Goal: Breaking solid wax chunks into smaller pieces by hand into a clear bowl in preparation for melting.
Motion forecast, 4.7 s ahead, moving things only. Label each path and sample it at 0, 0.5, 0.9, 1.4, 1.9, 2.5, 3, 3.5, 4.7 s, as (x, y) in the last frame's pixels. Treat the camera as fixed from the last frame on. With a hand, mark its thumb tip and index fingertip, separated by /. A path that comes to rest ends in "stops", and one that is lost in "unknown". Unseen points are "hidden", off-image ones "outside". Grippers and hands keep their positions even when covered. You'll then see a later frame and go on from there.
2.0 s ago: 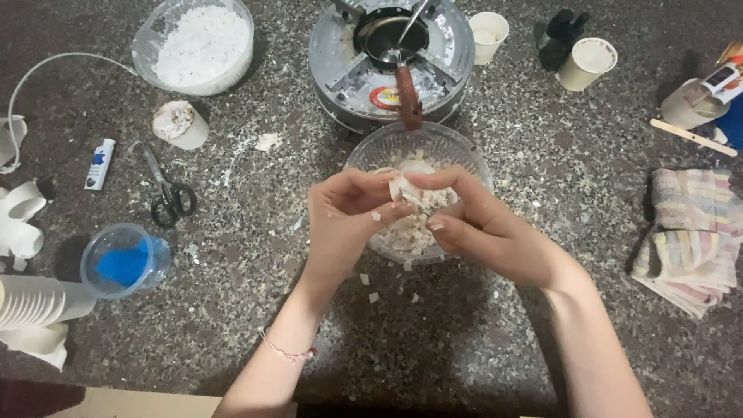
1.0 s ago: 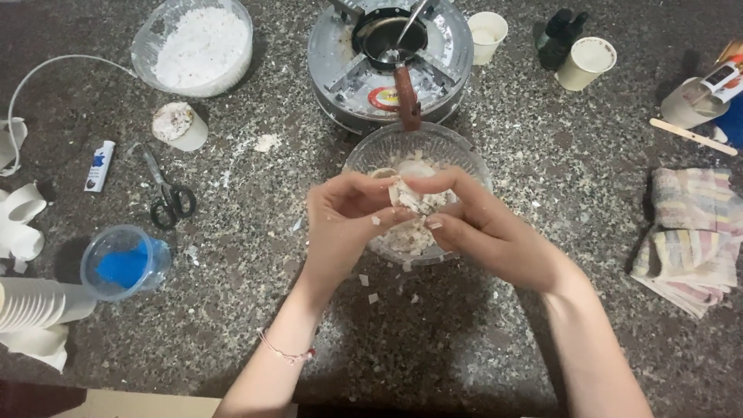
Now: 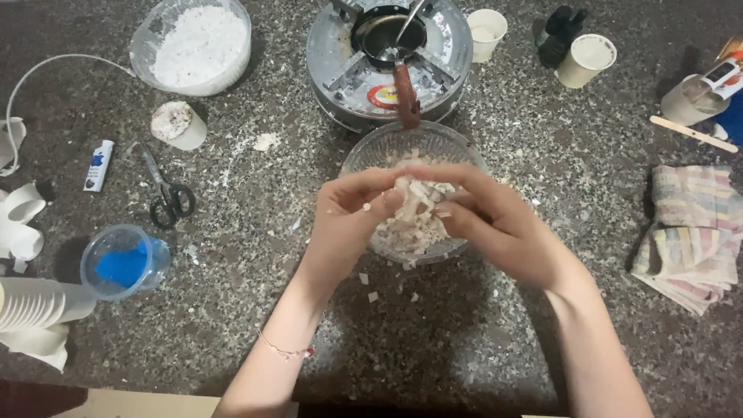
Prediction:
white wax chunk: (405, 192) (404, 189) (409, 191) (395, 179) (405, 180) (404, 184) (405, 187) stops
small metal blade: (435, 204) (431, 213) (435, 197) (440, 168) (425, 196) (425, 198) (426, 199) (433, 198) (433, 193)
left hand: (402, 193)/(411, 182) (397, 191)/(403, 174) (405, 195)/(406, 178) (407, 188)/(398, 156) (407, 195)/(399, 174) (404, 196)/(396, 177) (406, 199)/(402, 181) (406, 201)/(401, 185) (410, 202)/(404, 187)
right hand: (440, 213)/(409, 175) (435, 224)/(405, 169) (443, 206)/(413, 175) (451, 183)/(434, 151) (427, 207)/(399, 164) (432, 210)/(406, 172) (433, 211)/(408, 179) (437, 209)/(414, 191) (439, 207)/(419, 193)

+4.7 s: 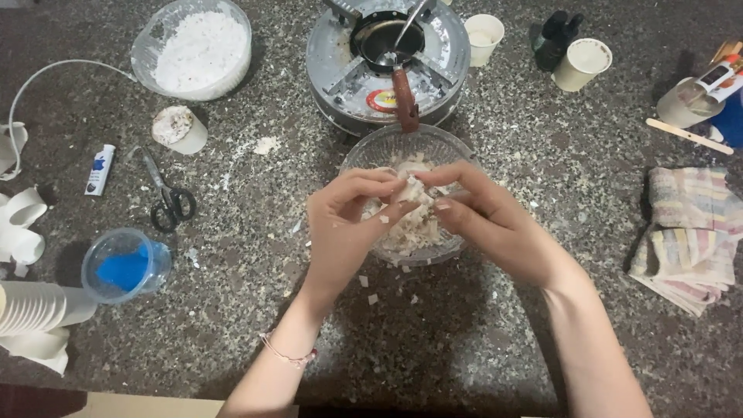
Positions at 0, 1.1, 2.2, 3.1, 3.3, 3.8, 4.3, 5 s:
small metal blade: (432, 195) (432, 212) stops
right hand: (438, 209)/(418, 195) (436, 220)/(403, 179) (439, 222)/(409, 188) (439, 222)/(409, 188) (435, 223)/(407, 187) (437, 225)/(407, 188) (439, 224)/(408, 193) (437, 218)/(411, 193)

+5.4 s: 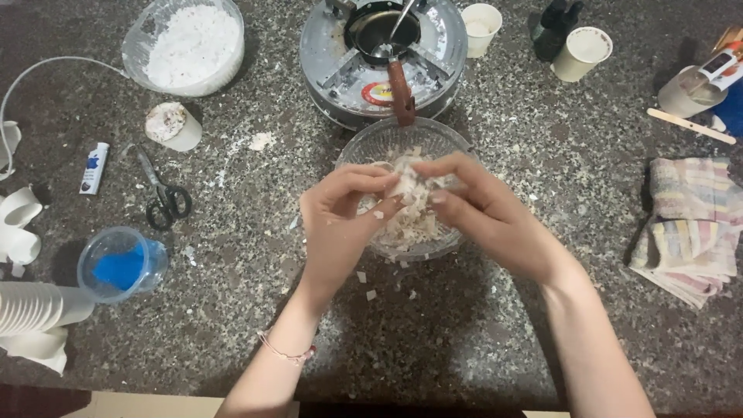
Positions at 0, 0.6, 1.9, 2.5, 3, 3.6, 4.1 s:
white wax chunk: (403, 185) (390, 172) (397, 173) (397, 177) (397, 177) (401, 180) (401, 183)
small metal blade: (431, 189) (438, 170) (417, 195) (417, 196) (419, 190) stops
left hand: (403, 198)/(394, 182) (389, 179)/(395, 151) (402, 186)/(394, 162) (402, 188)/(394, 166) (403, 189)/(393, 170) (405, 193)/(398, 173) (406, 194)/(399, 173)
right hand: (433, 204)/(410, 185) (443, 182)/(426, 155) (419, 210)/(394, 156) (419, 211)/(393, 160) (423, 205)/(401, 162) (429, 202)/(411, 185) (424, 205)/(405, 182)

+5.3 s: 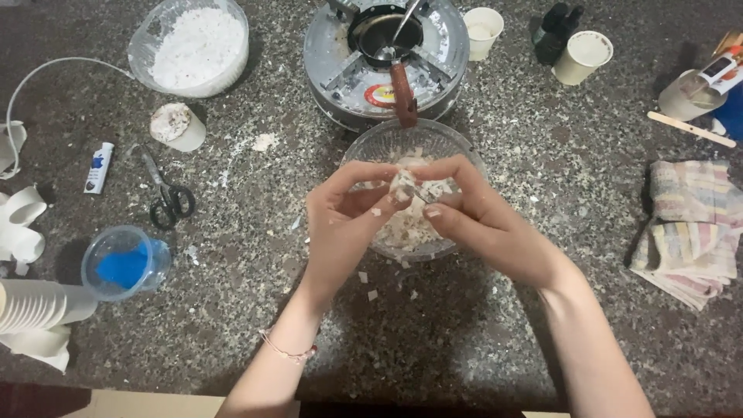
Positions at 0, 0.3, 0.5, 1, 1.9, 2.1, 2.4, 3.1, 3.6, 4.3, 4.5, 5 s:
white wax chunk: (402, 186) (404, 186) (403, 186) (404, 187) (404, 186) (406, 184) (380, 166) (393, 164) (400, 177) (405, 181) (405, 181) (395, 176)
small metal blade: (421, 196) (425, 194) (422, 201) (425, 195) (424, 200) (429, 194) (440, 167) (429, 176) (416, 200) (423, 199) stops
left hand: (404, 193)/(402, 173) (404, 194)/(402, 175) (405, 193)/(405, 176) (405, 198)/(400, 180) (401, 197)/(399, 179) (404, 195)/(403, 177) (386, 173)/(392, 141) (400, 194)/(393, 162) (400, 198)/(395, 166) (407, 203)/(401, 168) (407, 203)/(400, 171) (388, 181)/(397, 159)
right hand: (428, 213)/(409, 188) (428, 207)/(412, 187) (429, 215)/(409, 183) (432, 209)/(413, 190) (432, 214)/(412, 192) (435, 206)/(415, 190) (449, 184)/(426, 149) (436, 189)/(411, 148) (425, 210)/(405, 143) (431, 207)/(409, 162) (435, 214)/(407, 156) (435, 212)/(410, 176)

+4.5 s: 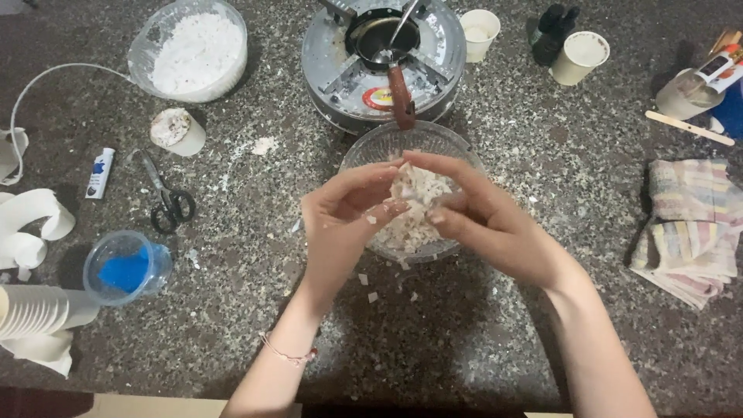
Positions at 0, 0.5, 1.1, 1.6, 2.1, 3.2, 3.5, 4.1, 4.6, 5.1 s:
white wax chunk: (403, 183) (393, 179) (391, 187) (390, 169) (398, 189) (401, 186) (403, 185) (409, 184) (402, 182) (389, 174)
small metal blade: (424, 207) (421, 202) (416, 197) (419, 187) (414, 209) (420, 203) (422, 197) (432, 181) (439, 172) (436, 175)
left hand: (406, 205)/(398, 173) (387, 183)/(395, 162) (379, 173)/(397, 167) (395, 183)/(393, 152) (405, 207)/(404, 168) (399, 199)/(402, 176) (400, 198)/(405, 173) (402, 201)/(405, 170) (397, 195)/(400, 162) (386, 184)/(389, 152)
right hand: (433, 216)/(405, 159) (433, 214)/(408, 178) (424, 214)/(395, 173) (436, 199)/(402, 161) (427, 220)/(396, 171) (430, 216)/(402, 178) (430, 211)/(404, 180) (437, 196)/(414, 173) (445, 186)/(424, 154) (435, 191)/(428, 162)

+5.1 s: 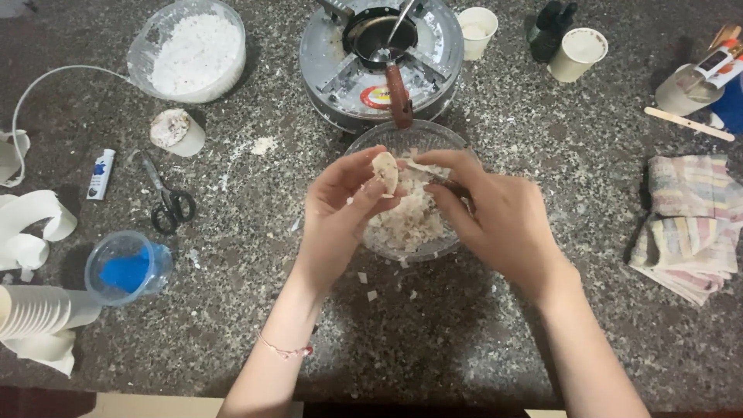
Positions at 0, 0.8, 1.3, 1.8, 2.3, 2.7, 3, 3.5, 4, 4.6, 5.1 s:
white wax chunk: (385, 173) (388, 171) (393, 173) (391, 172) (393, 175) (396, 175) (396, 178) stops
small metal blade: (432, 173) (407, 193) (408, 196) (410, 192) (414, 193) (412, 192) (418, 186) (417, 197) (412, 204) (413, 207) (416, 201)
left hand: (382, 183)/(385, 151) (394, 190)/(388, 159) (389, 188)/(383, 147) (391, 191)/(383, 146) (395, 192)/(391, 151) (397, 192)/(391, 149) (399, 193)/(395, 151) (403, 197)/(399, 155) stops
right hand: (431, 189)/(424, 160) (416, 211)/(389, 156) (415, 212)/(396, 148) (416, 208)/(398, 147) (416, 208)/(396, 152) (418, 210)/(402, 147) (421, 202)/(397, 159) (422, 208)/(397, 163) (423, 217)/(400, 160) stops

